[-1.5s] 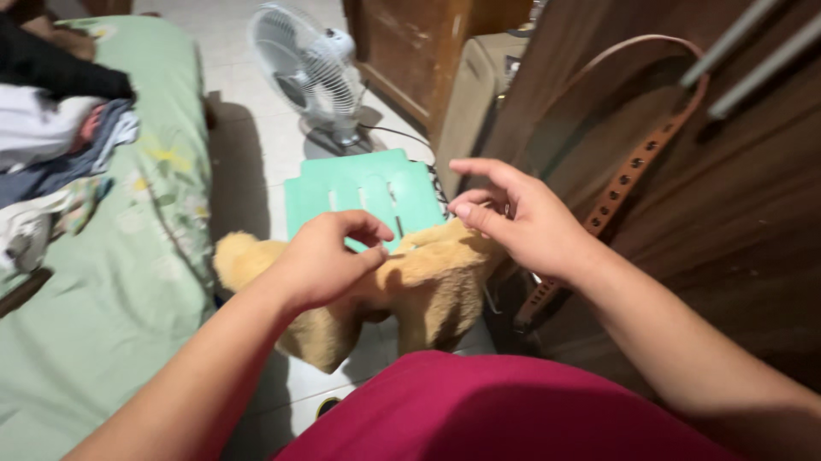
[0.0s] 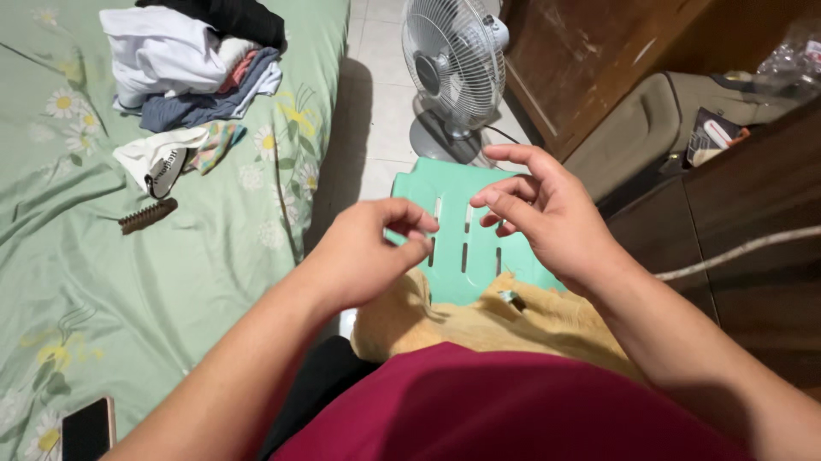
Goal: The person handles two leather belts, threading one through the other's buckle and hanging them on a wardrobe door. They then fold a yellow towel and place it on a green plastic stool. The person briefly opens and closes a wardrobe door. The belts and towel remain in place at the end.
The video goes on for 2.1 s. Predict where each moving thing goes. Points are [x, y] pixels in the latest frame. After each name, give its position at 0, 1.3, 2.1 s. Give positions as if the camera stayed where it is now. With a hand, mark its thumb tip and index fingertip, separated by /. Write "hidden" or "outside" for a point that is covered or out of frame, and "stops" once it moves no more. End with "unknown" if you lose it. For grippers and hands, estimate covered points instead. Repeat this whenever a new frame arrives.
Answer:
left hand: [423, 244]/[428, 231] [410, 208]/[429, 134] [448, 201]/[468, 118]
right hand: [492, 194]/[487, 156] [516, 263]/[541, 212] [697, 162]/[693, 109]

